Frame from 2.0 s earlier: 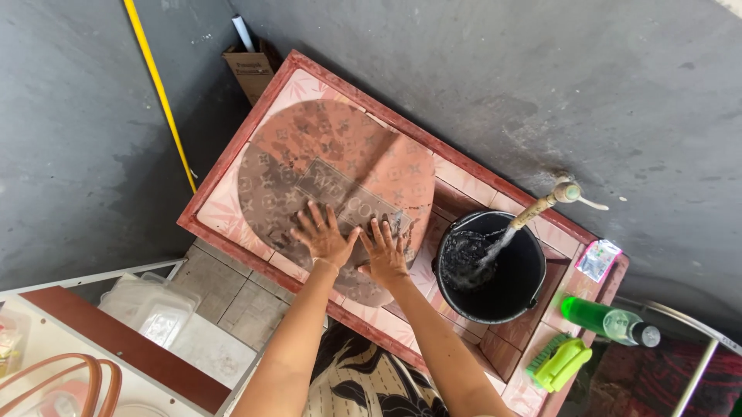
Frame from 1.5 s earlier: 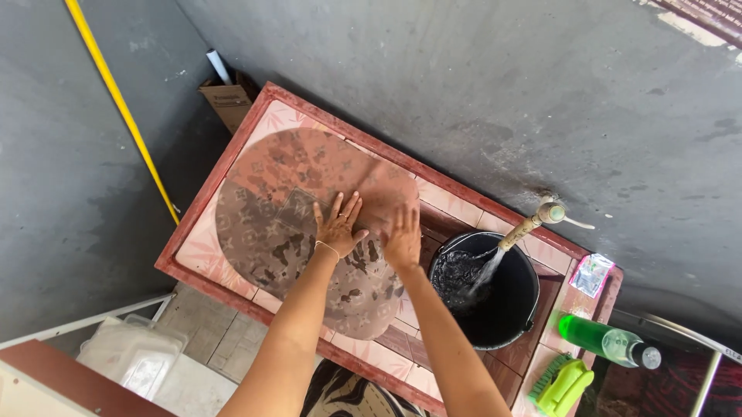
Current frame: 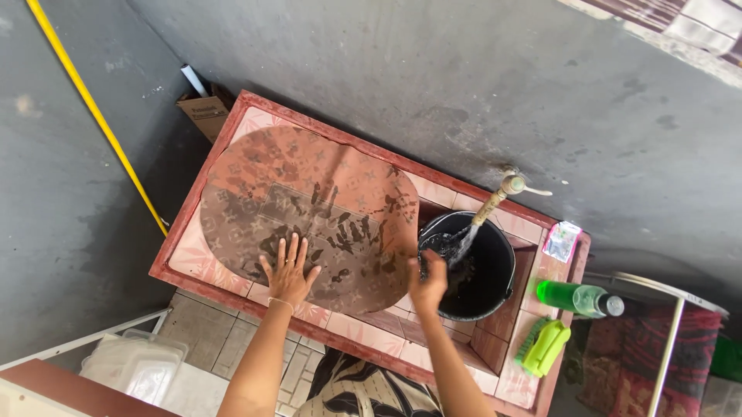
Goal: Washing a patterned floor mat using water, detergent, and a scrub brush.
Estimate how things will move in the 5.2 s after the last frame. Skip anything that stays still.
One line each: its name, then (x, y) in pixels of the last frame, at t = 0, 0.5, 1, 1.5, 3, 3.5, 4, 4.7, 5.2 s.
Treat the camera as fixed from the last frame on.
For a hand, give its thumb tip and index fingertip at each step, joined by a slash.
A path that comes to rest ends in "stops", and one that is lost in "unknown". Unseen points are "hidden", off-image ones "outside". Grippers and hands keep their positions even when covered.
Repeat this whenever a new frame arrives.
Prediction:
left hand: (321, 267)/(307, 237) (405, 318)/(400, 267) (377, 310)/(377, 298) (347, 327)/(336, 291) (359, 372)/(342, 339) (363, 391)/(342, 359) (364, 366)/(343, 338) (367, 360)/(347, 329) (370, 359)/(351, 330)
right hand: (413, 259)/(424, 253) (474, 257)/(460, 249) (479, 292)/(480, 285) (448, 338)/(461, 317) (466, 296)/(454, 294) (475, 249)/(465, 245) (424, 240)/(406, 233) (429, 241)/(413, 232) (421, 240)/(405, 233)

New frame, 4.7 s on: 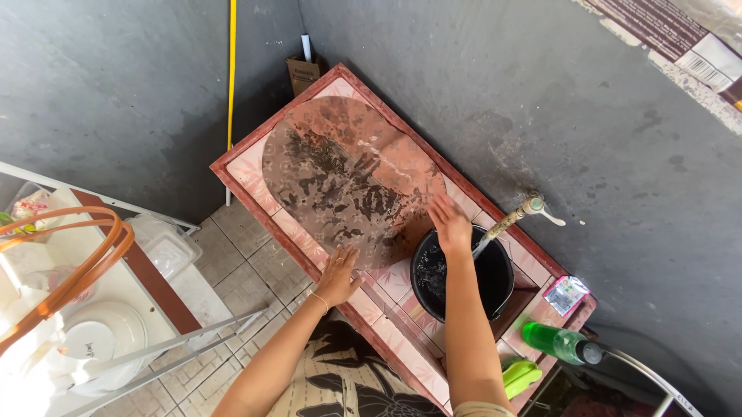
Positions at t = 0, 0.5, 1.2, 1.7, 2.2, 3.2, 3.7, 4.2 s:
left hand: (363, 279)/(358, 248) (365, 282)/(360, 252) (373, 281)/(369, 250) (367, 288)/(362, 258) (375, 282)/(372, 251) (385, 283)/(382, 252) (402, 285)/(400, 253) (437, 258)/(439, 253)
right hand: (457, 206)/(445, 197) (451, 201)/(438, 194) (440, 217)/(429, 211) (496, 264)/(485, 259) (465, 210)/(455, 200) (480, 243)/(478, 237) (469, 269)/(463, 266) (471, 270)/(456, 259)

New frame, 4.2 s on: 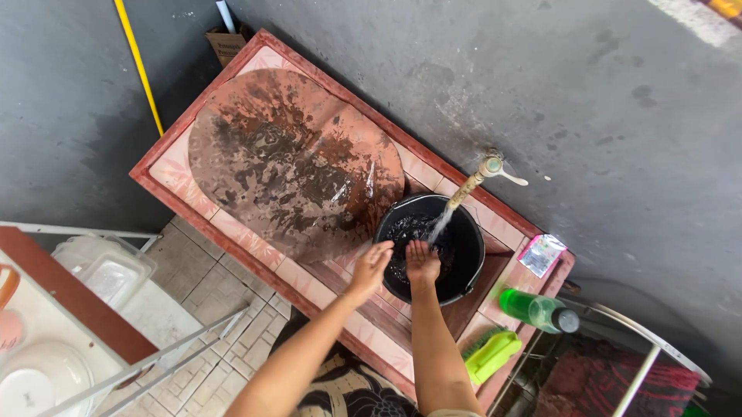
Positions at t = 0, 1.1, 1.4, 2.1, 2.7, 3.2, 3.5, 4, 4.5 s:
left hand: (390, 250)/(393, 244) (296, 144)/(305, 131) (331, 198)/(308, 175) (257, 181)/(228, 169) (251, 174)/(221, 163) (251, 174)/(220, 165) (250, 176)/(220, 169) (251, 179)/(228, 166) (253, 181)/(227, 167)
right hand: (437, 250)/(420, 240) (344, 143)/(339, 133) (352, 198)/(361, 188) (271, 167)/(276, 143) (238, 88)/(272, 68) (215, 84)/(235, 60) (234, 140)/(233, 119) (275, 156)/(274, 131) (296, 148)/(322, 123)

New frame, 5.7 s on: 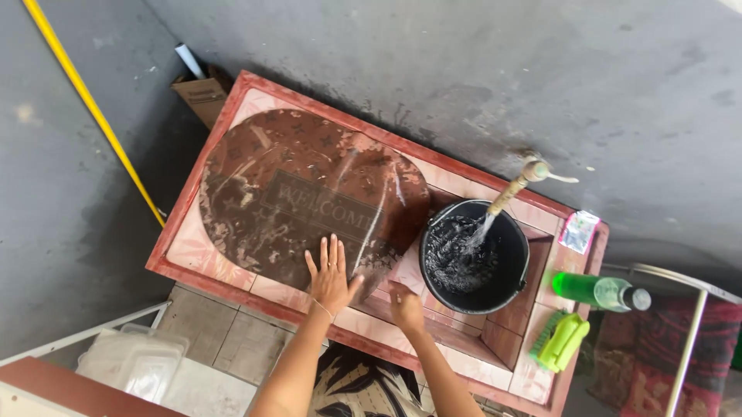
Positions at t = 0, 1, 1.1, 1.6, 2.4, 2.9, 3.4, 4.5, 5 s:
left hand: (361, 275)/(345, 240) (382, 271)/(385, 248) (374, 274)/(380, 250) (375, 280)/(378, 247) (377, 281)/(373, 250) (366, 303)/(336, 280) (389, 278)/(391, 278) (480, 292)/(471, 279) (482, 292)/(474, 278)
right hand: (393, 287)/(391, 280) (425, 275)/(418, 264) (460, 265)/(453, 255) (468, 217)/(448, 202) (446, 225)/(426, 215) (470, 255)/(461, 256) (423, 295)/(415, 283) (586, 236)/(626, 245) (571, 241)/(588, 245)

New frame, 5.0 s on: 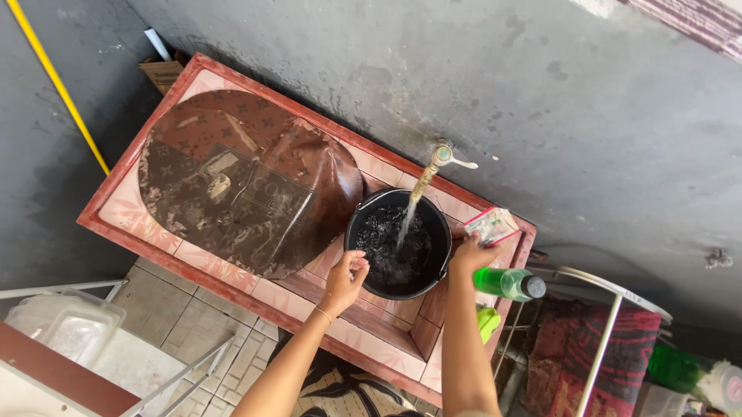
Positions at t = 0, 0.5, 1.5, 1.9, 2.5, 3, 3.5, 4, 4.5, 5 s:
pink and white detergent sachet: (492, 226) (315, 239) (198, 235) (192, 223) (197, 207) (193, 206) (198, 184) (200, 184) (210, 194) (214, 189)
left hand: (367, 266)/(363, 254) (299, 243)/(300, 240) (180, 221)/(178, 219) (175, 205)/(173, 206) (181, 190)/(185, 195) (172, 189)/(176, 197) (175, 194)/(182, 197) (175, 191)/(176, 193) (191, 198)/(191, 194) (183, 186)/(185, 190)
right hand: (475, 232)/(491, 236) (302, 255)/(305, 245) (196, 229)/(201, 225) (187, 209)/(192, 210) (192, 187)/(194, 193) (198, 187)/(202, 190) (180, 205)/(185, 202) (187, 199)/(189, 207) (198, 198)/(202, 196) (200, 197)/(206, 192)

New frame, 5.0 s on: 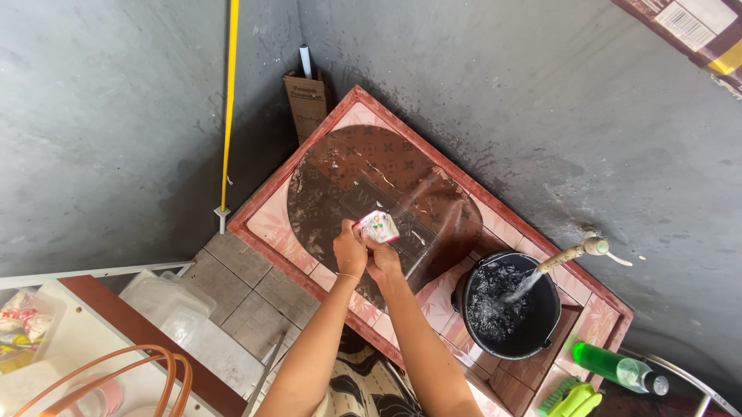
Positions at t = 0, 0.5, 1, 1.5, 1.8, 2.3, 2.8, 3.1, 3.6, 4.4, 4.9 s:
pink and white detergent sachet: (377, 228) (372, 227) (382, 241) (396, 259) (382, 265) (354, 245) (343, 228) (342, 226) (318, 207) (381, 255) (342, 380)
left hand: (358, 224)/(356, 227) (355, 220)/(354, 220) (367, 232)/(366, 230) (385, 246)/(387, 246) (374, 254)/(370, 254) (340, 235)/(340, 237) (328, 219)/(325, 223) (326, 217)/(327, 221) (296, 200)/(296, 202) (366, 261)/(362, 258) (322, 395)/(321, 396)
right hand: (366, 235)/(368, 229) (374, 232)/(375, 229) (389, 241)/(383, 242) (402, 254)/(399, 259) (374, 266)/(378, 264) (359, 232)/(357, 239) (336, 219)/(338, 220) (347, 212)/(347, 216) (394, 217)/(395, 219) (384, 276)/(395, 255) (352, 387)/(350, 360)

